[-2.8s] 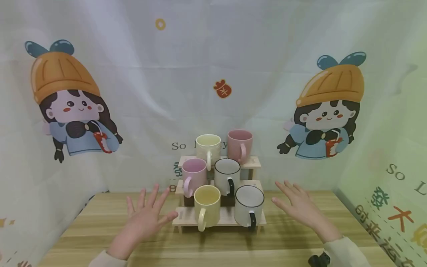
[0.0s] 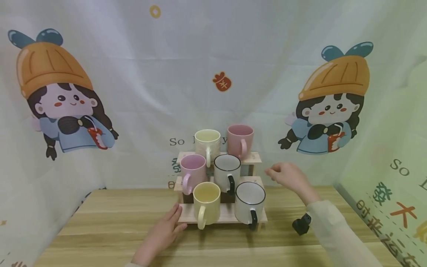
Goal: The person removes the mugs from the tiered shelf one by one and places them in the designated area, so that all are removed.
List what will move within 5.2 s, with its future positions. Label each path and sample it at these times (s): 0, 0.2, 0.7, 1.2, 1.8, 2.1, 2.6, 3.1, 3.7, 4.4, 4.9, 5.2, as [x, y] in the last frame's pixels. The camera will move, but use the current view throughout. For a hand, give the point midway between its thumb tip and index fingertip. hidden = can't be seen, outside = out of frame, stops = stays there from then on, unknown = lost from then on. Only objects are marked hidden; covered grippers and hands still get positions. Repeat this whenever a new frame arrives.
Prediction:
dusty rose mug: [240, 139] [240, 139] [240, 139] [240, 139] [240, 139] [240, 139] [240, 139] [240, 139] [240, 139] [245, 139] [253, 137] [260, 137]
right hand: [258, 171] [257, 168] [254, 161] [247, 156] [241, 151] [239, 149] [233, 149] [233, 147] [235, 147] [239, 147] [247, 143] [253, 143]

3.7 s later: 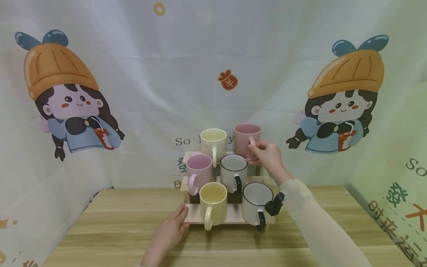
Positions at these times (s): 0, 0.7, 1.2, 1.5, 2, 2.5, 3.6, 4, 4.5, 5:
dusty rose mug: [247, 139] [252, 138] [260, 137] [267, 136] [275, 138] [282, 142] [287, 158] [286, 166] [284, 174] [282, 178]
right hand: [241, 146] [246, 146] [254, 143] [260, 142] [268, 144] [275, 149] [279, 163] [278, 170] [277, 176] [275, 181]

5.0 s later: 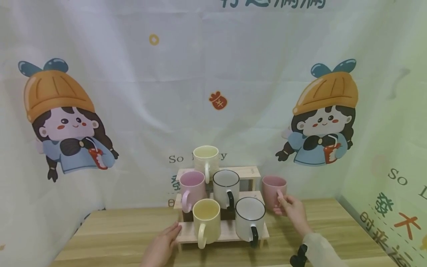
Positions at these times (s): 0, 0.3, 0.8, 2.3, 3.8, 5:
right hand: [269, 194] [268, 196] [269, 197] [269, 197] [277, 183] [266, 176]

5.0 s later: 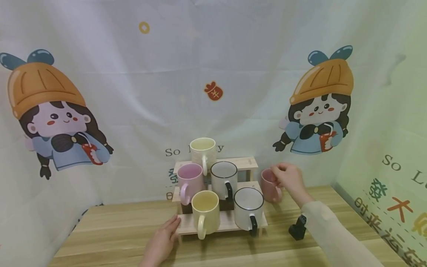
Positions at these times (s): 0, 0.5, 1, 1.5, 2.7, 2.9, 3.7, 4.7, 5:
right hand: [263, 167] [258, 164] [253, 160] [247, 158] [234, 160] [233, 161] [227, 161] [216, 159] [213, 159]

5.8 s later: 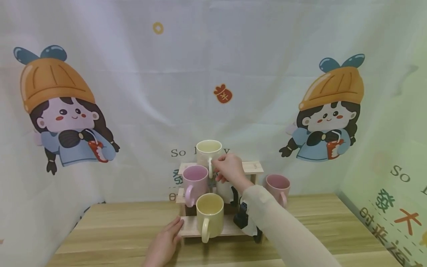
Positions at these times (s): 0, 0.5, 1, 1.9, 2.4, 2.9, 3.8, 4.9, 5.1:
cream embossed mug: [209, 154] [209, 153] [209, 153] [209, 153] [210, 152] [209, 148] [218, 142] [245, 144] [250, 144]
right hand: [208, 161] [203, 165] [202, 166] [203, 164] [204, 162] [206, 158] [217, 151] [243, 152] [247, 153]

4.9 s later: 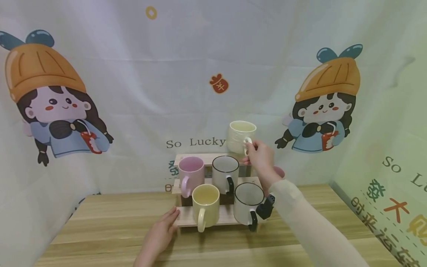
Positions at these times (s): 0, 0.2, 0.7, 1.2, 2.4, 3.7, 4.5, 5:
cream embossed mug: [242, 136] [246, 137] [261, 142] [275, 147] [301, 161] [300, 179] stops
right hand: [239, 144] [244, 145] [258, 151] [270, 156] [293, 170] [293, 188] [294, 191] [296, 192]

